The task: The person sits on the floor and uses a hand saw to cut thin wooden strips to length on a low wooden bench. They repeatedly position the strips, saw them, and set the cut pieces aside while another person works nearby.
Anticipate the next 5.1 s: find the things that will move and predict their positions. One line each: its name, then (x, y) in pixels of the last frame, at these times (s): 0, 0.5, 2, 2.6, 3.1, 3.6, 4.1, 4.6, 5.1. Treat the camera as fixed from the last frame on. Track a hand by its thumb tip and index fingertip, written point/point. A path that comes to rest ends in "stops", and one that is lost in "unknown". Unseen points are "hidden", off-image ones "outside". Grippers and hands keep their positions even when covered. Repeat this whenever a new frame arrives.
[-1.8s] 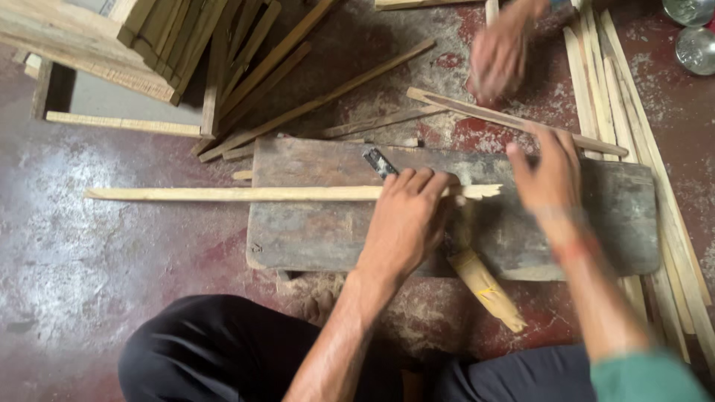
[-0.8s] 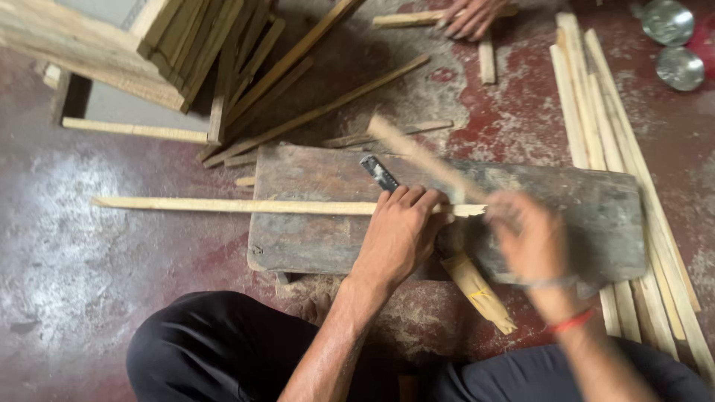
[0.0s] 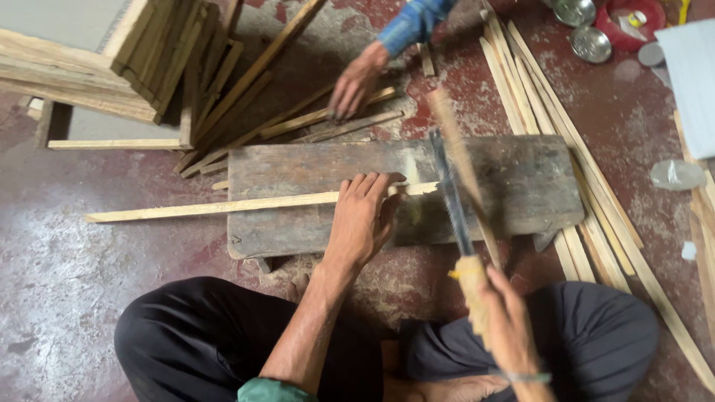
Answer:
long wooden strip with orange-brown end: (263, 203) (260, 213) (274, 192) (265, 205) (271, 213) (276, 208) (272, 221) (270, 214) (264, 213)
short pointed wooden strip: (469, 184) (479, 189) (420, 195) stops
hand saw with wooden handle: (463, 237) (490, 208) (469, 233) (446, 224) (445, 227) (443, 214) (445, 229) (439, 210) (441, 229)
left hand: (394, 204)/(399, 184) (400, 206)/(398, 194) (407, 203)/(407, 193) (397, 199)/(401, 185) (395, 205)/(404, 185) (397, 208)/(406, 185) (400, 210)/(406, 179) (397, 214)/(406, 190) (400, 217)/(403, 179)
right hand: (478, 278)/(473, 262) (479, 219)/(497, 209) (472, 263)/(465, 261) (443, 255)/(454, 244) (443, 248)/(450, 240) (441, 235)/(445, 228) (445, 246)/(448, 231) (437, 246)/(443, 238) (441, 248)/(446, 230)

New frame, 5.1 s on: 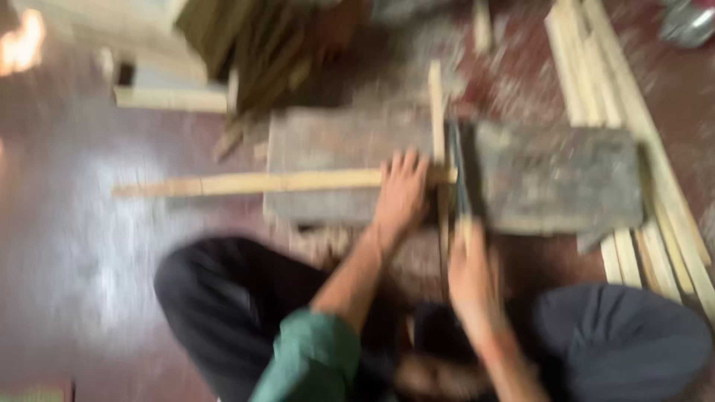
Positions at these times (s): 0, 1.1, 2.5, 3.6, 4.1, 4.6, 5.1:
long wooden strip with orange-brown end: (285, 181) (277, 179) (276, 167) (275, 180) (281, 192) (284, 178) (311, 181)
hand saw with wooden handle: (463, 212) (460, 212) (456, 211) (461, 186) (460, 215) (506, 228) (492, 252)
left hand: (420, 196)/(426, 156) (415, 178)/(425, 145) (418, 178)/(429, 156) (415, 192)/(433, 171) (418, 189)/(435, 168) (419, 191)/(436, 175) (425, 203)/(428, 177)
right hand: (460, 232)/(467, 214) (451, 230)/(460, 212) (450, 254)/(458, 248) (454, 215)/(459, 216) (453, 234)/(458, 225) (484, 250)/(485, 245) (463, 273)/(473, 267)

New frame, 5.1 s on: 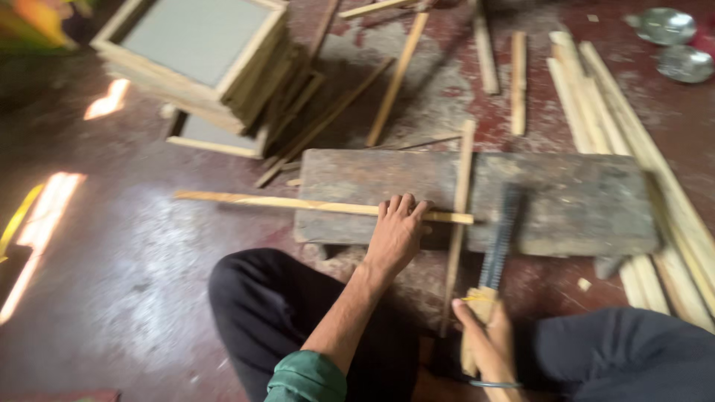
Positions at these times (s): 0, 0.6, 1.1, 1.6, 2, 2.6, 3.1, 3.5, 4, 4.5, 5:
long wooden strip with orange-brown end: (324, 207) (318, 205) (335, 212) (333, 215) (347, 214) (356, 212) (334, 221) (324, 212) (324, 212) (338, 219) (330, 214)
short pointed wooden strip: (458, 226) (448, 221) (442, 200) (456, 195) stops
hand saw with wooden handle: (490, 279) (476, 275) (490, 262) (500, 292) (498, 280) (490, 283) (477, 286) (478, 279) (480, 292) (492, 287) (495, 273)
left hand: (425, 229)/(428, 206) (359, 216)/(362, 204) (372, 218)/(377, 205) (375, 221)/(378, 208) (376, 228)/(371, 203) (390, 250)/(387, 221) (392, 254)/(386, 223) (397, 186)/(369, 151) (319, 118)/(359, 122) (404, 215)/(406, 195) (396, 228)/(407, 204)
right hand: (462, 298)/(474, 294) (441, 305)/(452, 292) (442, 286)/(455, 278) (446, 300)/(459, 294) (459, 298)/(471, 290) (449, 310)/(464, 296) (434, 309)/(454, 297) (436, 307)/(453, 297) (437, 308)/(458, 299) (447, 299)/(471, 291) (476, 280)/(497, 269)

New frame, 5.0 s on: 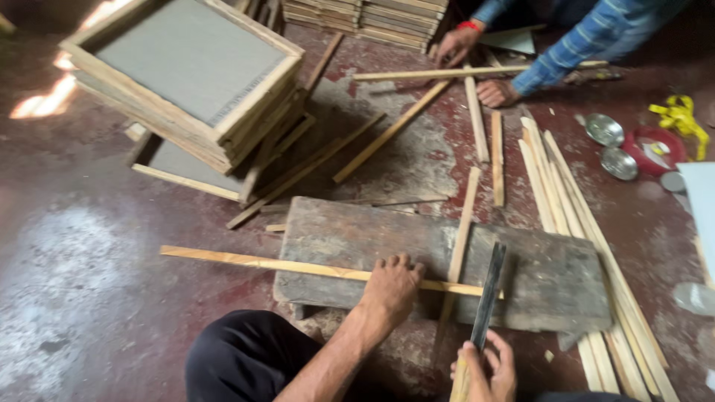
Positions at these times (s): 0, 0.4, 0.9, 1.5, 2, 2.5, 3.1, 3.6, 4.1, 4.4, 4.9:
long wooden strip with orange-brown end: (333, 271) (332, 273) (337, 271) (362, 280) (403, 269) stops
hand saw with wooden handle: (479, 338) (530, 296) (548, 283) stops
longer pale wooden strip: (480, 70) (480, 70) (480, 70) (480, 70) (480, 70) (480, 70) (464, 65) (483, 62) (390, 165) (377, 203) (277, 251)
left hand: (406, 295)/(417, 270) (405, 284)/(421, 272) (414, 284)/(422, 273) (447, 259)/(433, 249) (412, 176)/(398, 144) (425, 214)/(424, 196) (398, 153)/(393, 138) (387, 148)/(379, 137) (379, 173)/(360, 157) (418, 178)/(409, 161) (217, 250)/(237, 250)
right hand: (470, 350)/(487, 338) (515, 305)/(541, 287) (470, 203)/(481, 180) (426, 139)/(436, 118) (392, 133)/(396, 108) (410, 148)/(418, 120) (383, 100)/(379, 67) (381, 92)/(372, 93) (379, 184)/(377, 176) (417, 277)/(418, 260) (458, 312)/(459, 291)

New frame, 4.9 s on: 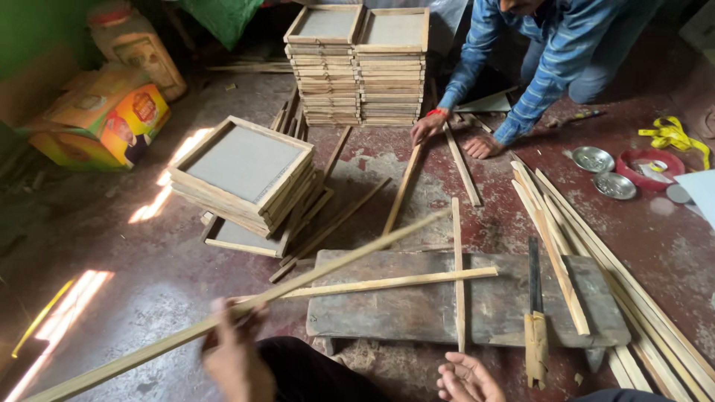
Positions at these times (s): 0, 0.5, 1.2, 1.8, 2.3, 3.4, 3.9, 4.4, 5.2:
short pointed wooden strip: (459, 276) (459, 276) (459, 276) (459, 276) (459, 276) (459, 276) (461, 327) stops
hand saw with wooden handle: (536, 313) (536, 313) (536, 313) (536, 313) (556, 375) outside outside outside (497, 390)
longer pale wooden strip: (257, 301) (317, 323) (413, 366) (401, 333) (396, 335) (381, 345) (372, 340) (386, 340) (398, 342)
left hand: (220, 305)/(237, 309) (212, 357)/(227, 365) (353, 368)/(342, 370) (436, 349)/(430, 323) (418, 327)/(420, 315) (430, 344)/(436, 328) (432, 341)/(435, 325) (444, 344)/(448, 331) (460, 338)/(458, 327)
right hand: (448, 380)/(449, 359) (464, 369)/(458, 345) (517, 358)/(514, 357) (511, 362)/(527, 346) (536, 388)/(548, 366) outside outside outside (492, 383)/(497, 387)

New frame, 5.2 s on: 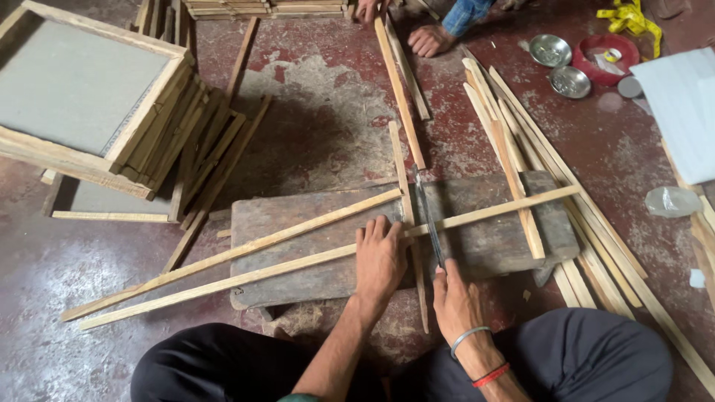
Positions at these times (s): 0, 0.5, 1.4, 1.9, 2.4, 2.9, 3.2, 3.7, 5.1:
hand saw with wooden handle: (439, 259) (440, 250) (443, 264) (440, 274) (440, 260) (441, 263) (433, 238) (439, 278) (436, 260)
longer pale wooden strip: (338, 252) (349, 254) (354, 251) (355, 247) (365, 243) (358, 247) (354, 237) (349, 244) (349, 242)
left hand: (406, 238)/(402, 226) (403, 246)/(402, 231) (404, 245)/(402, 228) (396, 249)/(400, 230) (413, 249)/(400, 238) stops
right hand: (441, 276)/(446, 276) (435, 269)/(441, 263) (432, 277)/(446, 267) (436, 292)/(446, 285) (431, 292)/(442, 285) (432, 289)/(444, 285) (431, 281)/(436, 274) (431, 291)/(445, 278) (432, 282)/(436, 276)

